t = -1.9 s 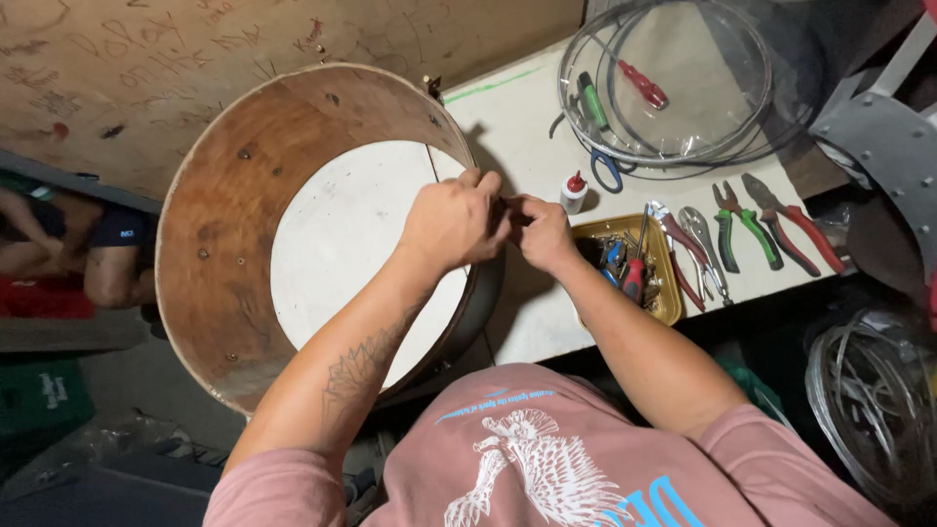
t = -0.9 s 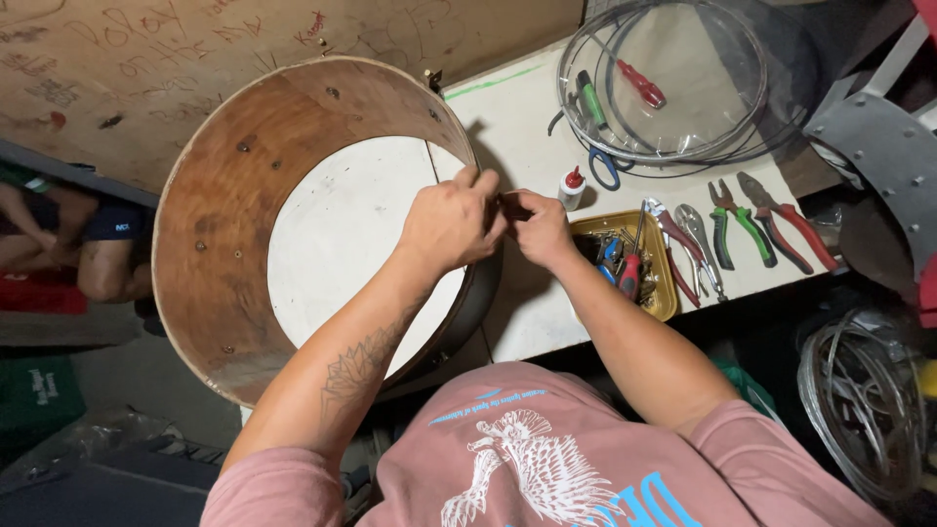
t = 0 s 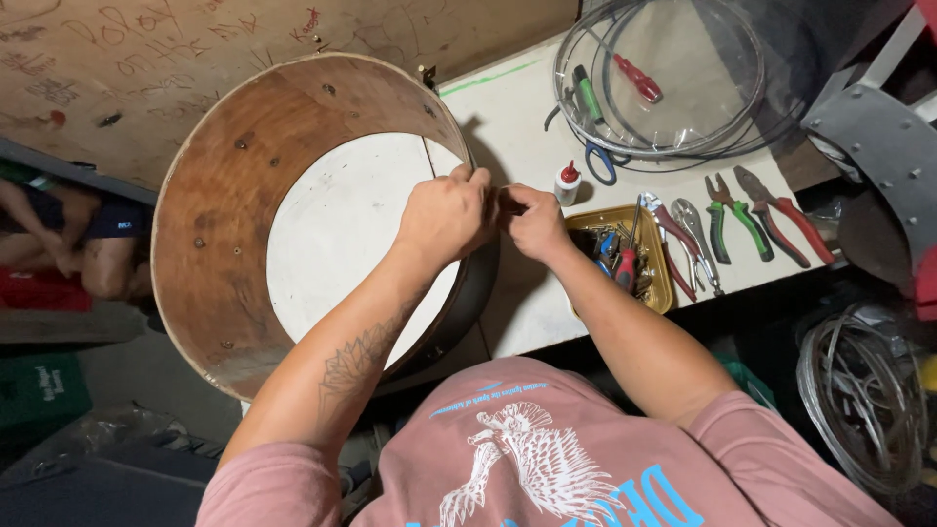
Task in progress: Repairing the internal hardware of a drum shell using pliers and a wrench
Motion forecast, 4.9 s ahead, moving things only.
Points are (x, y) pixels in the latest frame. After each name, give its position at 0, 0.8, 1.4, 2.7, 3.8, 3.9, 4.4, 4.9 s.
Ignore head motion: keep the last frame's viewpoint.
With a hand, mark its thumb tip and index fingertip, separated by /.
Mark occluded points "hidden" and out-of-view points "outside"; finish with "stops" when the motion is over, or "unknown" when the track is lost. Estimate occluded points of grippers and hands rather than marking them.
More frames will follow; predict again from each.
wooden drum shell: (325, 231) (328, 232) (313, 225) (300, 218) (321, 211) (322, 212) (340, 208) (349, 204)
metal angle bracket with bolt: hidden hidden hidden (473, 240) (505, 240) (508, 240) hidden hidden
left hand: (480, 196)/(479, 193) (503, 194)/(479, 186) (478, 294)/(473, 258) (412, 301)/(417, 274) (493, 226)/(486, 232) (493, 225)/(485, 233) (483, 228)/(478, 236) (488, 242)/(466, 238)
right hand: (490, 213)/(493, 208) (504, 174)/(499, 176) (601, 269)/(616, 254) (495, 245)/(489, 233) (484, 249)/(490, 235) (483, 249)/(488, 238) (485, 243)/(489, 232) (626, 264)/(627, 254)

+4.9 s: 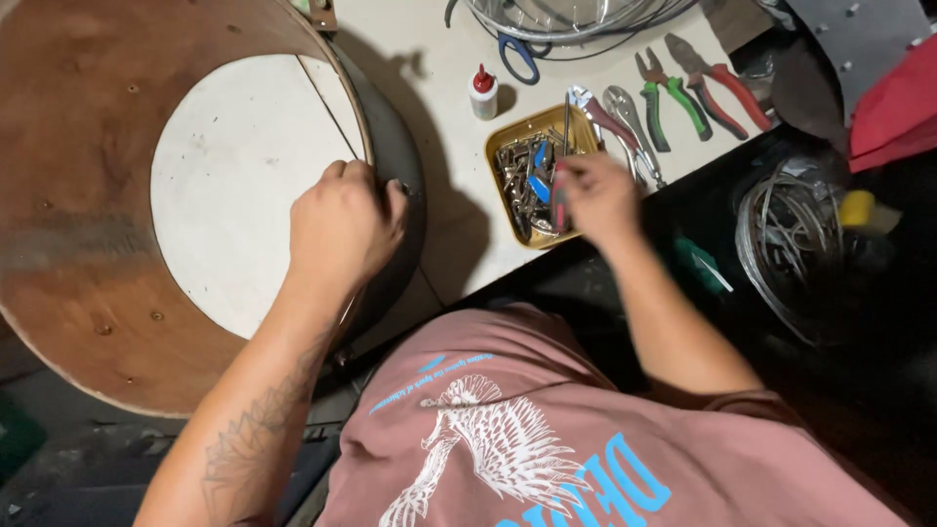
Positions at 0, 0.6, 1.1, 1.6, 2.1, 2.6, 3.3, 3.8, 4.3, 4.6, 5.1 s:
wooden drum shell: (198, 183) (167, 192) (165, 204) stops
small silver wrench: hidden hidden hidden (488, 163) (328, 265) (290, 279) (287, 277) (292, 265) (327, 248) (330, 239) (354, 226)
metal angle bracket with bolt: hidden (359, 226) (359, 226) (359, 226) (359, 226) (357, 270) (367, 279) (369, 248) (354, 258) stops
left hand: (392, 192)/(367, 191) (382, 301)/(358, 288) (349, 336)/(334, 323) (324, 315)/(306, 299) (327, 280)/(335, 262) (293, 294)/(290, 268) (285, 291)/(284, 269) (295, 272)/(287, 252) (318, 249)/(326, 246) (322, 231)/(334, 236) (332, 210)/(350, 220)
right hand: (559, 176)/(558, 165) (522, 147)/(519, 148) (537, 167)/(531, 148) (506, 145)/(510, 122) (427, 230)/(409, 200) (370, 256)/(355, 246) (382, 265)/(358, 254) (392, 242)/(374, 220) (381, 245)/(371, 240) (379, 245)/(368, 242) (381, 246)/(375, 245)

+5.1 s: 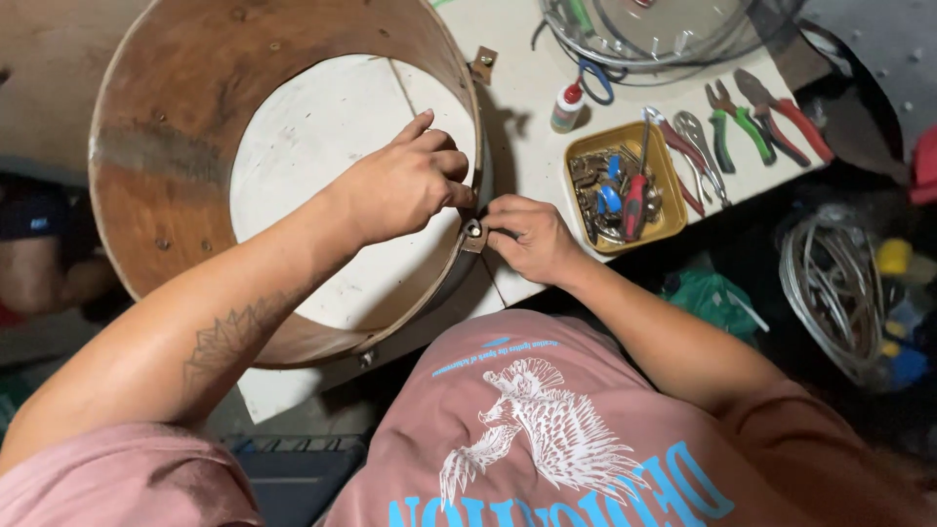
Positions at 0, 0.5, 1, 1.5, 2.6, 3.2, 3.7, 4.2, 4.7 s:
small silver wrench: (463, 209) (472, 174) (443, 224) (452, 255) (440, 200) (428, 223) (457, 273) stops
left hand: (447, 192)/(459, 205) (467, 193)/(483, 204) (422, 241)/(445, 226) (441, 318)/(442, 310) (424, 168)/(398, 176) (399, 196)/(391, 193) (428, 334)/(454, 296) (527, 139)/(504, 142) (428, 335)/(436, 292)

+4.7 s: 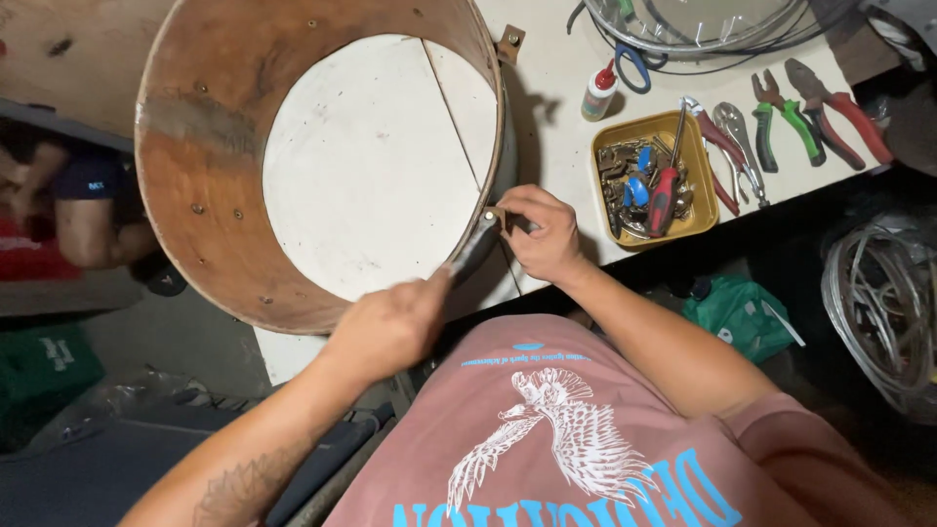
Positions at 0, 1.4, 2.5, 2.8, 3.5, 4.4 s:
small silver wrench: (467, 252) (475, 254) (449, 195) hidden hidden hidden
left hand: (434, 313)/(445, 271) (451, 322)/(478, 297) (438, 159)/(420, 151) (555, 256)/(559, 241) (558, 240)/(563, 231) (530, 127)/(544, 110)

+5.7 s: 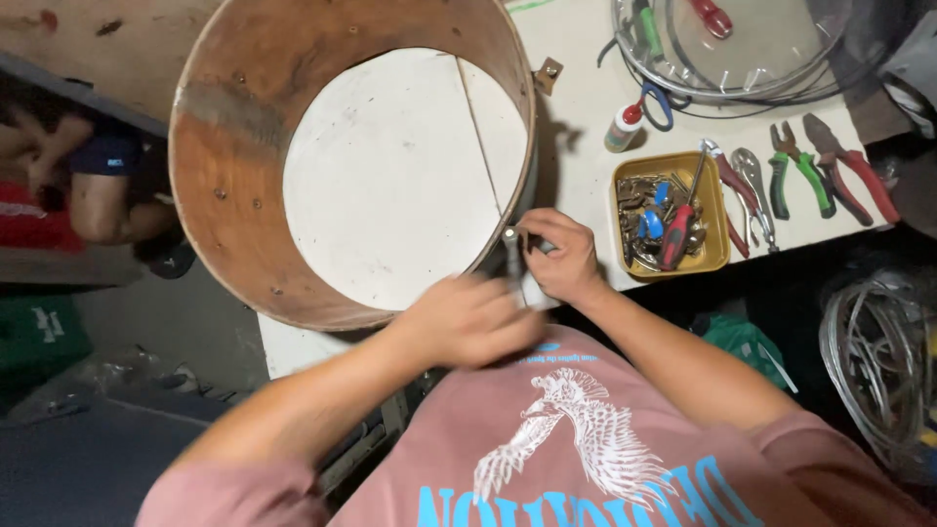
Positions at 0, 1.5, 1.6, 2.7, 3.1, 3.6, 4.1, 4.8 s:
wooden drum shell: (351, 155) (351, 155) (351, 155) (351, 155) (351, 155) (351, 155) (351, 155) (402, 156)
small silver wrench: (514, 269) hidden hidden (539, 232) (528, 177) (520, 207) (512, 240) (550, 184)
metal angle bracket with bolt: (514, 236) hidden hidden (546, 206) (545, 209) (546, 210) (546, 212) (558, 215)
left hand: (536, 327)/(539, 318) (637, 242)/(639, 247) (623, 131)/(621, 116) (556, 291)/(539, 283) (558, 87)/(543, 87) (648, 197)/(648, 189) (492, 265)/(492, 278) (558, 210)/(538, 190)
right hand: (519, 235)/(516, 231) (553, 206)/(554, 204) (555, 215)/(559, 214) (551, 218)/(546, 206) (541, 216)/(543, 213) (549, 215)/(550, 199) (546, 215)/(548, 213) (552, 214)/(551, 218)

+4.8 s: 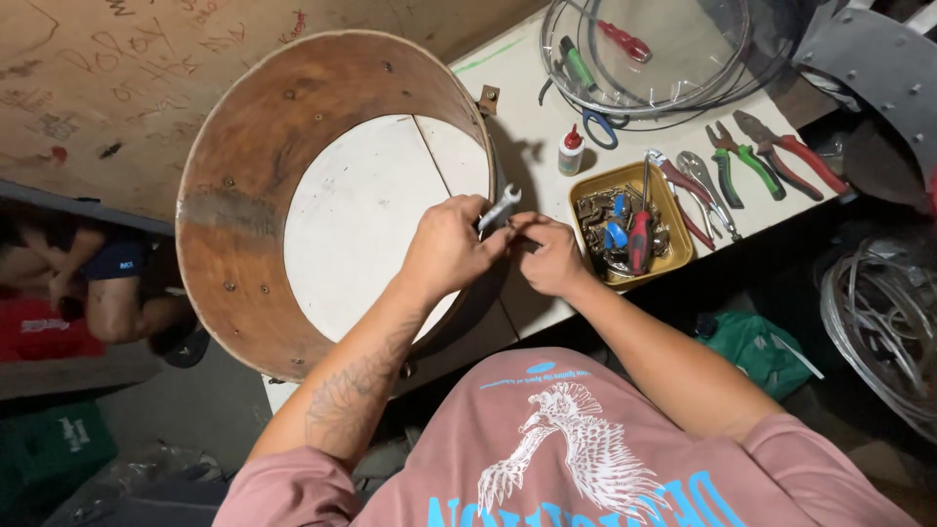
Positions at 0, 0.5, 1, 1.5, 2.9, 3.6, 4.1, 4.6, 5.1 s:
small silver wrench: (496, 212) (508, 223) (503, 236) (504, 223) (504, 230) (509, 224) (502, 218) (501, 224) (505, 187)
metal angle bracket with bolt: (514, 239) (519, 242) hidden hidden hidden hidden hidden hidden (552, 205)
left hand: (507, 234)/(487, 219) (498, 240)/(480, 236) (502, 250)/(481, 234) (501, 239)/(477, 239) (501, 244)/(479, 232) (500, 239)/(483, 232) (502, 236)/(475, 239) (508, 239)/(485, 228) (512, 203)/(488, 211)
right hand: (509, 239)/(507, 242) (513, 248)/(501, 237) (516, 250)/(508, 236) (505, 246)/(506, 235) (510, 250)/(506, 240) (502, 246)/(511, 240) (510, 249)/(509, 237) (500, 245)/(506, 240) (538, 221)/(546, 213)

